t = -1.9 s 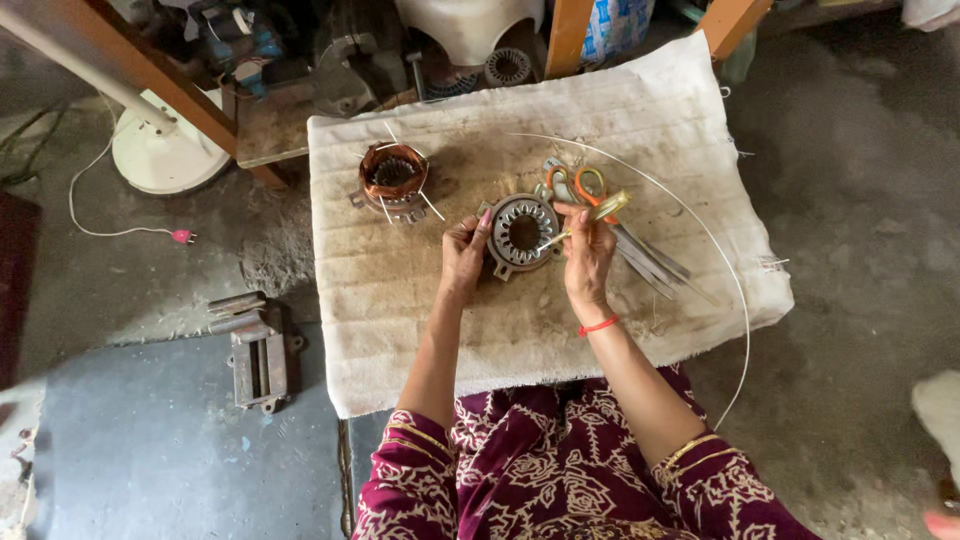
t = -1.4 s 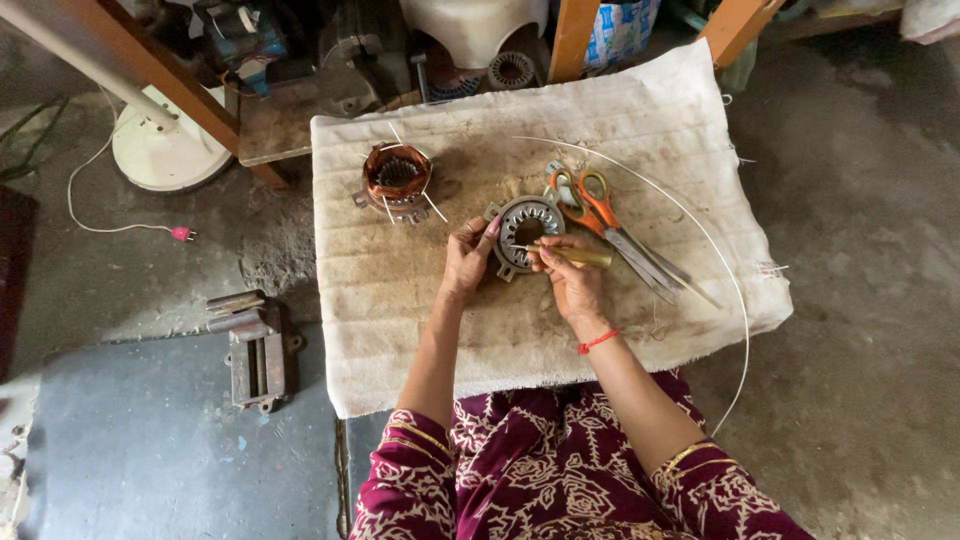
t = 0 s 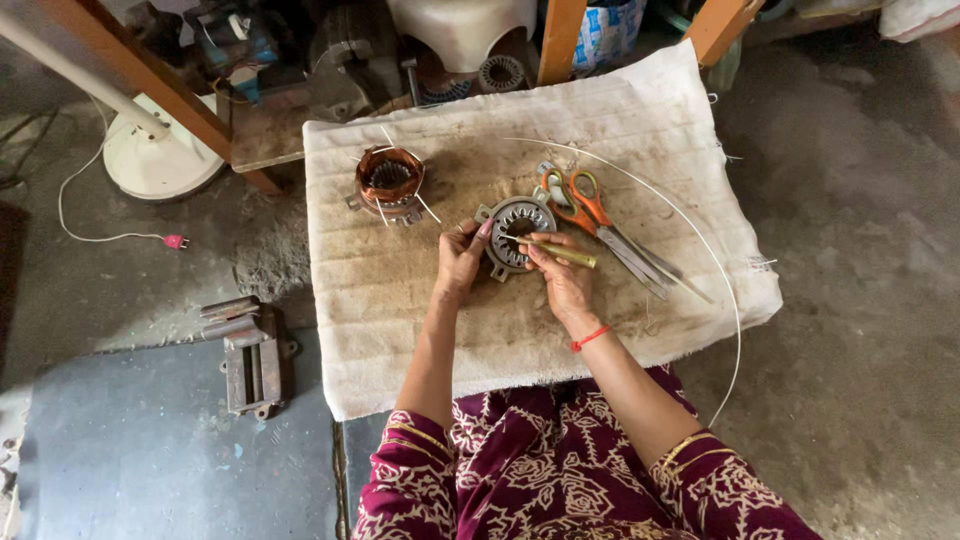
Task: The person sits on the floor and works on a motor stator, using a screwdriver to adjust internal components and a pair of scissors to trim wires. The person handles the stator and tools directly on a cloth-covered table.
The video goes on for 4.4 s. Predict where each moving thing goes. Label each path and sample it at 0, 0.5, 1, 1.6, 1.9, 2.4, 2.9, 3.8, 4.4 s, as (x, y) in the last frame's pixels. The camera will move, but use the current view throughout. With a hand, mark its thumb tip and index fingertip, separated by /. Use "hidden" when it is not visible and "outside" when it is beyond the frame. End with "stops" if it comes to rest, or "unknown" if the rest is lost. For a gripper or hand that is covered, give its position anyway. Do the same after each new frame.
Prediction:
yellow-handled screwdriver: (555, 249) (556, 247) (558, 245) (558, 245) (559, 246) (559, 248) (558, 249) (572, 233) (590, 220)
left hand: (490, 223)/(497, 222) (489, 224)/(496, 225) (505, 248)/(502, 227) stops
right hand: (533, 247)/(536, 235) (537, 243)/(540, 234) (540, 241)/(540, 232) (536, 239)/(538, 233) (536, 239)/(537, 233) (538, 241)/(540, 236) (535, 244)/(535, 238) (552, 229)/(552, 224) (574, 222)/(575, 212)

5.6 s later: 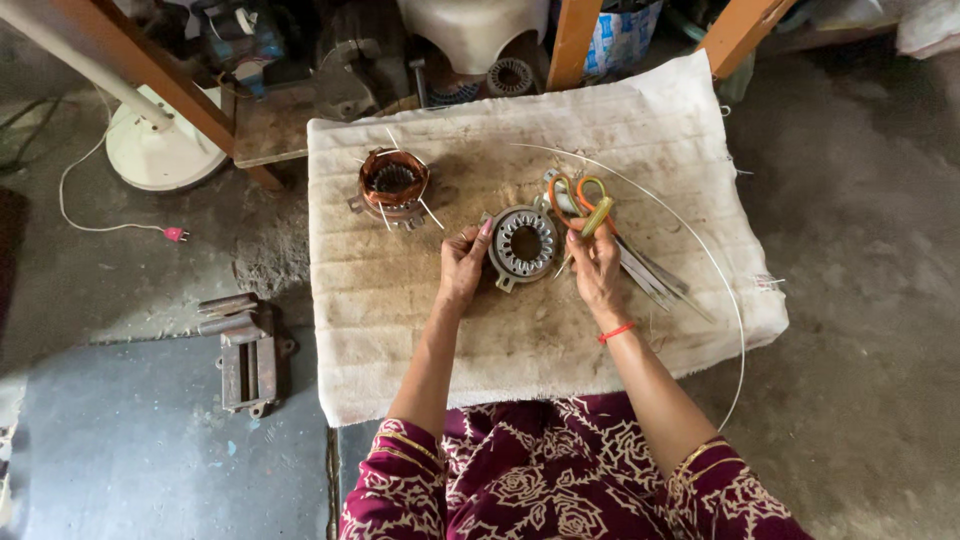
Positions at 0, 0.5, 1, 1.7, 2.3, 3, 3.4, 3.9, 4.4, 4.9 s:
yellow-handled screwdriver: (588, 229) (589, 229) (602, 233) (588, 222) (572, 209) stops
right hand: (572, 234)/(572, 226) (574, 229)/(574, 222) (583, 231)/(591, 217) (559, 238)/(571, 224) (552, 244)/(554, 238) (551, 246)/(551, 238) (546, 245)/(557, 226) (545, 244)/(553, 232) (557, 243)/(561, 225) (548, 246)/(555, 220)

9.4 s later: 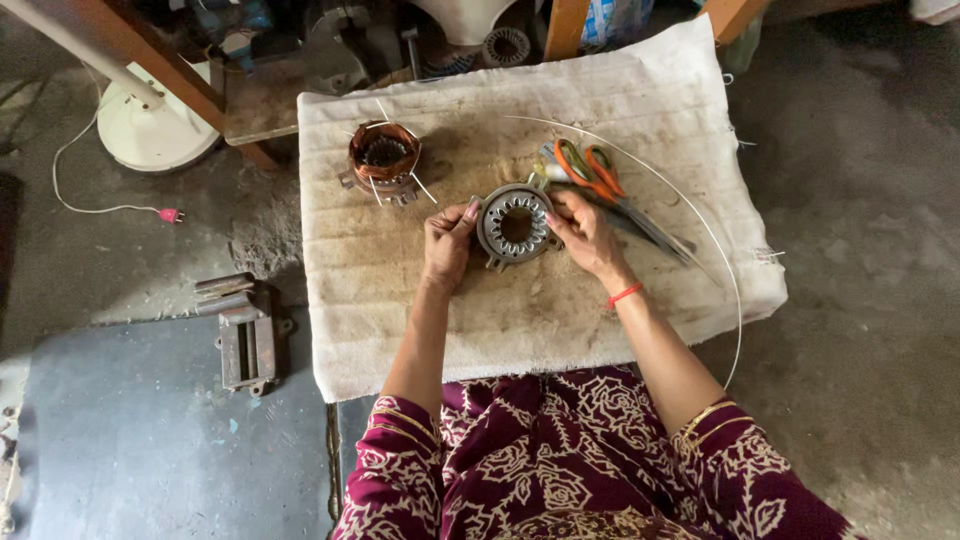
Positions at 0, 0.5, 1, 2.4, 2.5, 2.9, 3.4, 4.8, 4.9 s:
right hand: (547, 215)/(545, 199) (541, 214)/(541, 196) (543, 219)/(542, 191) (543, 231)/(542, 181) (548, 233)/(545, 179) (548, 234)/(539, 171) (543, 228)/(548, 186) stops

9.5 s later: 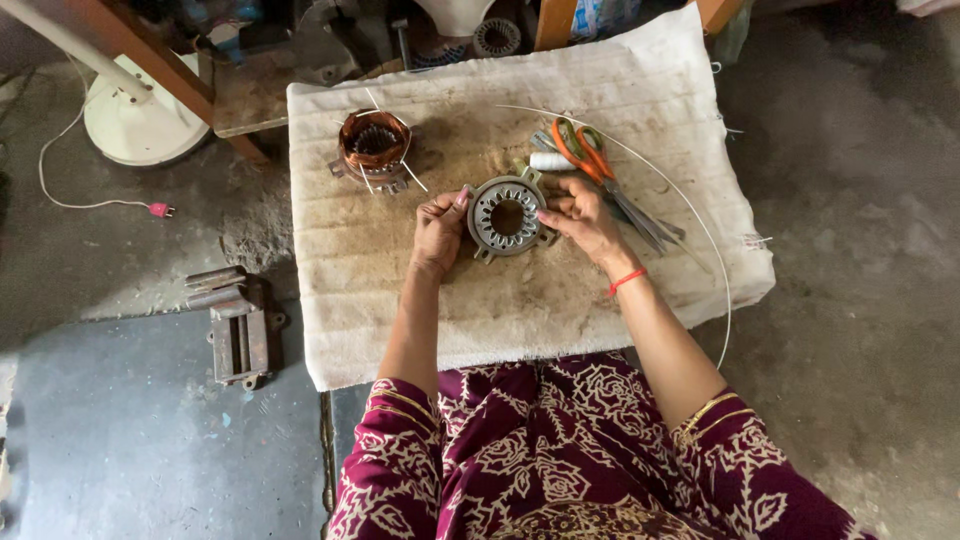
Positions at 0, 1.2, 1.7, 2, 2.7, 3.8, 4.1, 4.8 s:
right hand: (541, 217)/(542, 182) (541, 220)/(544, 185) (536, 207)/(538, 185) (540, 199)/(541, 184) (534, 199)/(530, 165) (544, 189)/(534, 161) (531, 193)/(531, 168) (531, 193)/(532, 172)

